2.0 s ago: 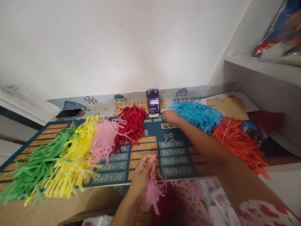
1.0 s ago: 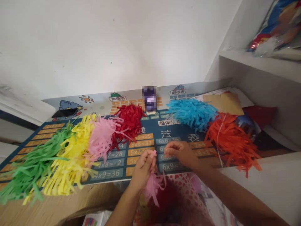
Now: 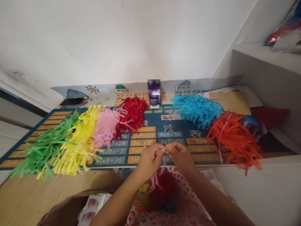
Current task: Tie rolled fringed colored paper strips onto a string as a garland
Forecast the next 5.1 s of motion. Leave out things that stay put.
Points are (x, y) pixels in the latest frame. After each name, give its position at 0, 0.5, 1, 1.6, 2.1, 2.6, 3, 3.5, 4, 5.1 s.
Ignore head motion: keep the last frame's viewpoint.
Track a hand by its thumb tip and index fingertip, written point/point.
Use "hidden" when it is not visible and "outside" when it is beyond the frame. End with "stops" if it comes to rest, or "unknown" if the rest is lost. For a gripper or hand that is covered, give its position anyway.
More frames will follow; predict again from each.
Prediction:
pink paper tassel: (157, 171) (156, 168) (159, 170) (162, 167) (159, 162) (161, 165) (157, 169) (157, 169) (159, 168) (166, 167)
left hand: (164, 149)/(167, 155) (165, 152)/(167, 157) (165, 150)/(168, 152) (164, 151)/(165, 153) (165, 152)/(167, 153) (166, 154)/(168, 153) (168, 158)/(166, 159) (168, 157)/(164, 158) (164, 150)/(161, 151) (168, 155)/(167, 157)
right hand: (167, 146)/(167, 150) (167, 148)/(167, 152) (168, 149)/(166, 149) (168, 150)/(167, 152) (170, 149)/(168, 150) (168, 152)/(170, 153) (168, 155)/(168, 158) (168, 154)/(168, 159) (168, 151)/(166, 150) (171, 152)/(168, 153)

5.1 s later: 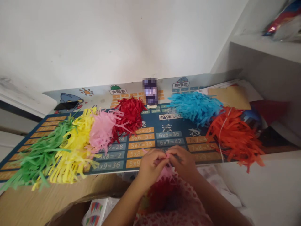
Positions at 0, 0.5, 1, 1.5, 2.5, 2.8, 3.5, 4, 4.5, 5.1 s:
pink paper tassel: (166, 171) (165, 174) (177, 180) (153, 185) (158, 185) (157, 184) (157, 174) (160, 195) (158, 197) (150, 197)
white string: (220, 131) (223, 135) (211, 137) (189, 148) (161, 157) (157, 162) (157, 157) (182, 146) (207, 134) (202, 138)
left hand: (167, 158)/(166, 160) (172, 160)/(172, 165) (186, 166)/(184, 168) (155, 167)/(154, 173) (153, 159)/(153, 159) (153, 161)/(151, 160) (160, 169)/(159, 168) (166, 192)/(169, 195) (174, 191)/(176, 193) (151, 152)/(151, 153)
right hand: (170, 154)/(167, 156) (223, 148)/(222, 149) (202, 152)/(199, 156) (215, 125)/(218, 129) (167, 160)/(164, 164) (164, 164)/(164, 170) (161, 162)/(160, 166) unknown

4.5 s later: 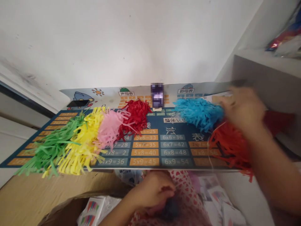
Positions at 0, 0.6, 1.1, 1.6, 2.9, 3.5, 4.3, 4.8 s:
pink paper tassel: (159, 193) (153, 194) stops
white string: (210, 137) (201, 142) stops
left hand: (176, 187)/(177, 190) (157, 147)/(157, 149) (155, 152)/(145, 153) (153, 156)/(143, 158) (154, 160)/(155, 156) (154, 159)/(156, 157) (137, 156)/(141, 155) (88, 133)/(88, 133)
right hand: (219, 102)/(221, 104) (159, 144)/(161, 157) (156, 148)/(158, 156) (153, 152)/(158, 159) (152, 156)/(156, 166) (153, 156)/(156, 166) (162, 160)/(160, 163) (167, 167)/(171, 176)

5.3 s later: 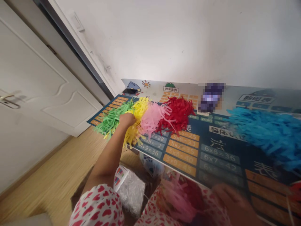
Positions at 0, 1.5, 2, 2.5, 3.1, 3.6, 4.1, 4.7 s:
yellow fringed paper sheet: hidden hidden hidden hidden (135, 122) (129, 116) (135, 89) (208, 155)
left hand: (136, 118)/(134, 117) (137, 116)/(136, 114) (130, 113)/(129, 112) (138, 118)/(135, 116) (136, 117)/(135, 117) (125, 102)/(123, 104) (152, 107)/(152, 105) (197, 164)/(205, 160)
right hand: (213, 187)/(214, 196) (215, 185)/(215, 197) (212, 190)/(215, 200) (213, 193)/(215, 200) (212, 192)/(215, 200) (214, 183)/(213, 196) (206, 183)/(205, 193) (221, 166)/(222, 154)

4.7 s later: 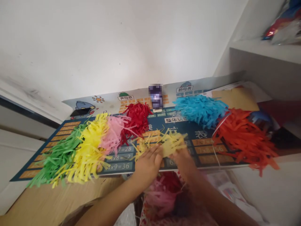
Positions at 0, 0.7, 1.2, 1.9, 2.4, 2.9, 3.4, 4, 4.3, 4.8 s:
yellow fringed paper sheet: (165, 146) (163, 149) (168, 153) (168, 153) (164, 155) (165, 155) (165, 155) (167, 153) (167, 153) (164, 155)
left hand: (159, 157)/(164, 151) (174, 168)/(176, 164) (164, 165)/(164, 156) (162, 161)/(163, 159) (159, 156)/(157, 159) (157, 155)/(156, 160) (157, 153)/(156, 157) (161, 163)/(161, 163) (161, 163)/(160, 165) (158, 160)/(158, 164)
right hand: (174, 149)/(175, 139) (171, 157)/(167, 153) (175, 166)/(170, 158) (176, 156)/(174, 158) (169, 151)/(170, 152) (168, 147)/(173, 152) (169, 147)/(174, 150) (176, 154)/(173, 155) (175, 155)/(176, 159) (171, 155)/(172, 158)

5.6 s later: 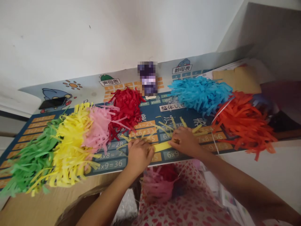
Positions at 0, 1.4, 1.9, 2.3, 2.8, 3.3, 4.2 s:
left hand: (152, 147)/(150, 152) (154, 149)/(153, 151) (152, 152)/(153, 153) (153, 149)/(153, 151) (153, 147)/(151, 152) (160, 152)/(160, 151) (158, 151)/(159, 150)
right hand: (169, 142)/(175, 144) (164, 147)/(165, 146) (172, 145)/(175, 146) (173, 143)/(176, 144) (173, 142)/(177, 143) (172, 146)/(172, 148) (174, 143)/(174, 145)

